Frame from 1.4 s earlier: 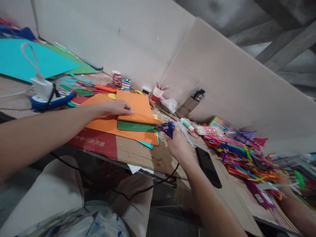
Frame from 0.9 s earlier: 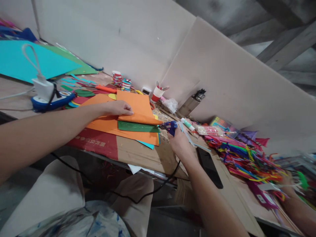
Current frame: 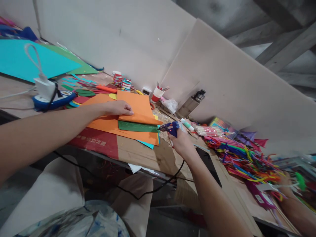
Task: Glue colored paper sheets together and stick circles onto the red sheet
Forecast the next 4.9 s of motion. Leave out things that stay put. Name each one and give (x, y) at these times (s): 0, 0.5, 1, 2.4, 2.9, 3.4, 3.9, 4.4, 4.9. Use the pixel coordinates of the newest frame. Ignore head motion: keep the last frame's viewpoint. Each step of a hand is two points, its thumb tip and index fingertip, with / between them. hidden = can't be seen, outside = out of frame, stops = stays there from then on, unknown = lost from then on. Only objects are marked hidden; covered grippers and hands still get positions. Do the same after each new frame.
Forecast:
blue hot glue gun: (171, 128) (166, 128) (154, 127) (142, 124) (138, 124) (133, 121) (146, 127) (136, 125) (149, 129)
right hand: (169, 133)/(170, 132) (166, 135)/(165, 134) (156, 134)/(156, 133) (141, 132)/(142, 132) (138, 132)/(138, 131) (133, 129)/(134, 126) (145, 135)/(145, 134) (136, 134)/(136, 130) (148, 136)/(149, 134)

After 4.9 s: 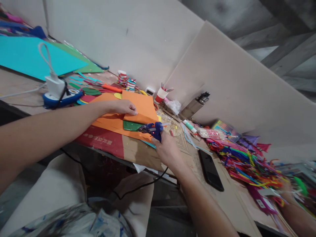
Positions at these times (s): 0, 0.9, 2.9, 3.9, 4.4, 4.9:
blue hot glue gun: (154, 130) (176, 131) (177, 131) (148, 123) (188, 131) (183, 129)
left hand: (137, 116)/(129, 114) (138, 116)/(130, 114) (137, 116)/(130, 115) (137, 116)/(130, 115) (141, 114)/(135, 120) (141, 128)/(148, 123)
right hand: (153, 137)/(153, 135) (174, 136)/(175, 135) (173, 137)/(174, 134) (148, 130)/(149, 129) (184, 135)/(185, 138) (181, 128)/(184, 132)

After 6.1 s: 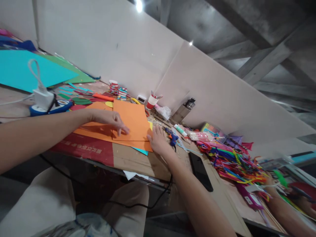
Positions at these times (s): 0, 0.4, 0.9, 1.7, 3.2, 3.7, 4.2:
layered orange, green and red paper sheet: (131, 120) (134, 122) (129, 121) (128, 120) (126, 125) (126, 124) (129, 123)
left hand: (127, 129)/(127, 133) (132, 99)/(136, 105) (137, 131)/(137, 123) (139, 143)/(138, 126) (128, 116)/(131, 114) (122, 110)/(115, 102) (125, 100)/(124, 98)
right hand: (148, 134)/(153, 127) (104, 129)/(114, 118) (138, 133)/(142, 127) (138, 124)/(141, 120) (128, 131)/(131, 124) (139, 123)/(145, 118) (147, 116)/(149, 114)

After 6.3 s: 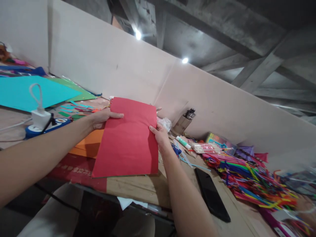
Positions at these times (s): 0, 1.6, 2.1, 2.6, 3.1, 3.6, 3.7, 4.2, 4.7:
layered orange, green and red paper sheet: (129, 136) (120, 117) (145, 139) (134, 152) (127, 161) (127, 159) (127, 159) (126, 158) (118, 161)
yellow paper circle: (108, 118) (108, 118) (108, 118) (108, 118) (113, 117) (112, 118) (111, 118) (113, 112) (117, 131)
right hand: (149, 126)/(149, 123) (116, 122)/(123, 110) (154, 130)/(166, 125) (149, 135)/(149, 131) (143, 144)/(147, 139) (144, 143)/(149, 139) (144, 143)/(148, 139) (144, 142)/(148, 139) (140, 146)/(146, 142)

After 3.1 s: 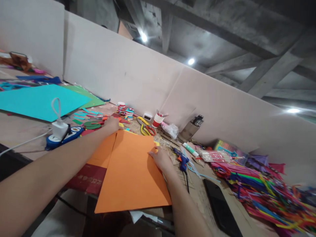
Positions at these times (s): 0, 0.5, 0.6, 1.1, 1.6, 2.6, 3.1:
layered orange, green and red paper sheet: (134, 169) (135, 167) (135, 167) (133, 166) (126, 169) (128, 171) (128, 174)
yellow paper circle: (121, 124) (120, 125) (119, 125) (122, 121) (125, 139) (125, 140) (123, 137)
left hand: (123, 130)/(118, 125) (122, 130)/(119, 123) (122, 130)/(118, 124) (124, 118)/(125, 119) (128, 138)/(128, 136) (122, 132)/(124, 132) (123, 131)/(124, 131)
right hand: (150, 152)/(154, 147) (151, 152)/(155, 147) (151, 152)/(155, 147) (151, 151)/(155, 147) (148, 155)/(153, 150) (124, 150)/(128, 139) (118, 147)/(123, 137)

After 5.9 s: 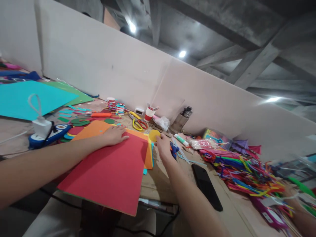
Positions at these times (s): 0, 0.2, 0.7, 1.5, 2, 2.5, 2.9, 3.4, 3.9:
layered orange, green and red paper sheet: (114, 170) (121, 171) (118, 173) stops
yellow paper circle: (154, 136) (136, 130) (123, 135) (120, 135) (121, 135) (120, 134) (121, 135) (124, 135) (125, 134)
left hand: (129, 136)/(127, 131) (129, 133)/(127, 130) (117, 128)/(116, 131) (118, 129)/(119, 131) (119, 135)/(119, 137) (121, 125)/(121, 128) (122, 127)/(120, 130) (122, 133)/(122, 133) (122, 133)/(122, 133)
right hand: (157, 136)/(154, 136) (139, 130)/(141, 126) (125, 134)/(125, 131) (123, 133)/(124, 133) (122, 136)/(123, 132) stops

